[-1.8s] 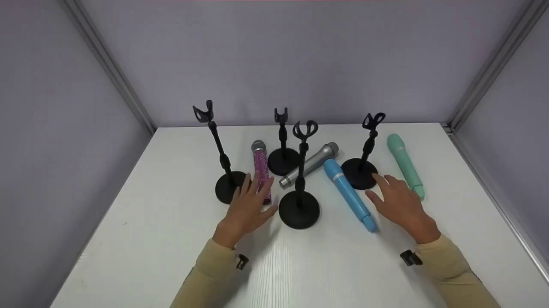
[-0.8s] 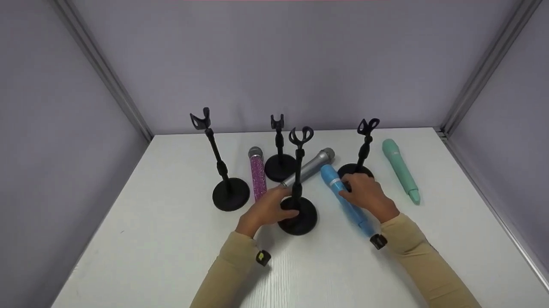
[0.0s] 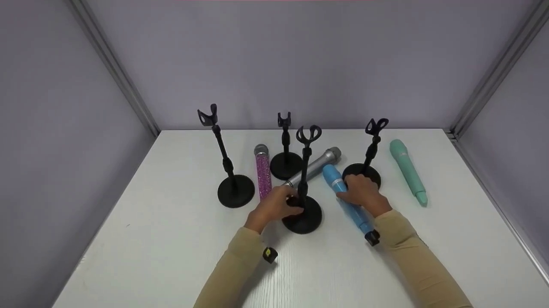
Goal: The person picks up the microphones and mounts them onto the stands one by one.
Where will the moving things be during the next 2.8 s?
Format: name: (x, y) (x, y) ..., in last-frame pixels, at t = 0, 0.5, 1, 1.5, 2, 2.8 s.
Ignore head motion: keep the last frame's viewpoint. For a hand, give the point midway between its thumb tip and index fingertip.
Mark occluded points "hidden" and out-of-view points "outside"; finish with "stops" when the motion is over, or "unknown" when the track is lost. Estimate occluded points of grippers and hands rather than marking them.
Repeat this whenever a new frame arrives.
blue microphone: (347, 198) (348, 198) (347, 194) (343, 184) (342, 172) (339, 145)
right hand: (341, 191) (342, 191) (341, 185) (337, 175) (338, 164) (337, 141)

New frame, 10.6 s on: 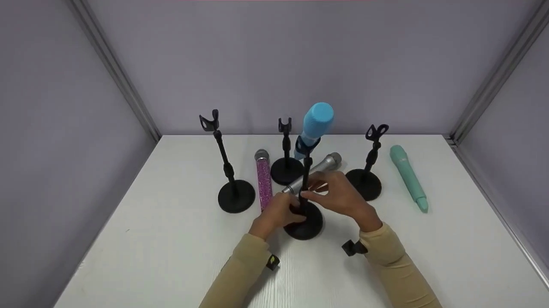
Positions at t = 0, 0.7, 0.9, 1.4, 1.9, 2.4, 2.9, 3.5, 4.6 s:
blue microphone: (312, 131) (313, 131) (313, 131) (313, 132) (314, 131) (313, 136) (313, 137) (309, 158) (308, 157)

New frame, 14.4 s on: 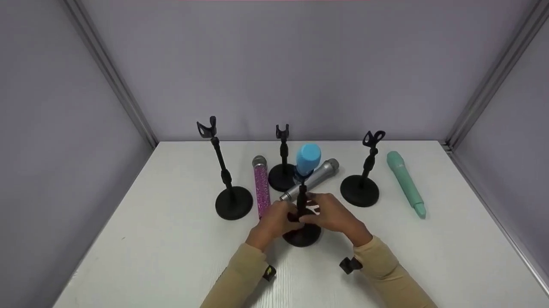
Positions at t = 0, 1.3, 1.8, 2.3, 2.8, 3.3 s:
blue microphone: (307, 163) (323, 156) (337, 146) (347, 137) (353, 131) (353, 128)
black microphone stand: (302, 203) (315, 197) (328, 184) (337, 175) (343, 168) (343, 164)
black microphone stand: (368, 166) (368, 166) (368, 166) (375, 163) (384, 159) (385, 159)
left hand: (300, 222) (308, 222) (321, 211) (329, 201) (334, 194) (333, 190)
right hand: (298, 210) (315, 226) (327, 212) (335, 203) (340, 197) (340, 192)

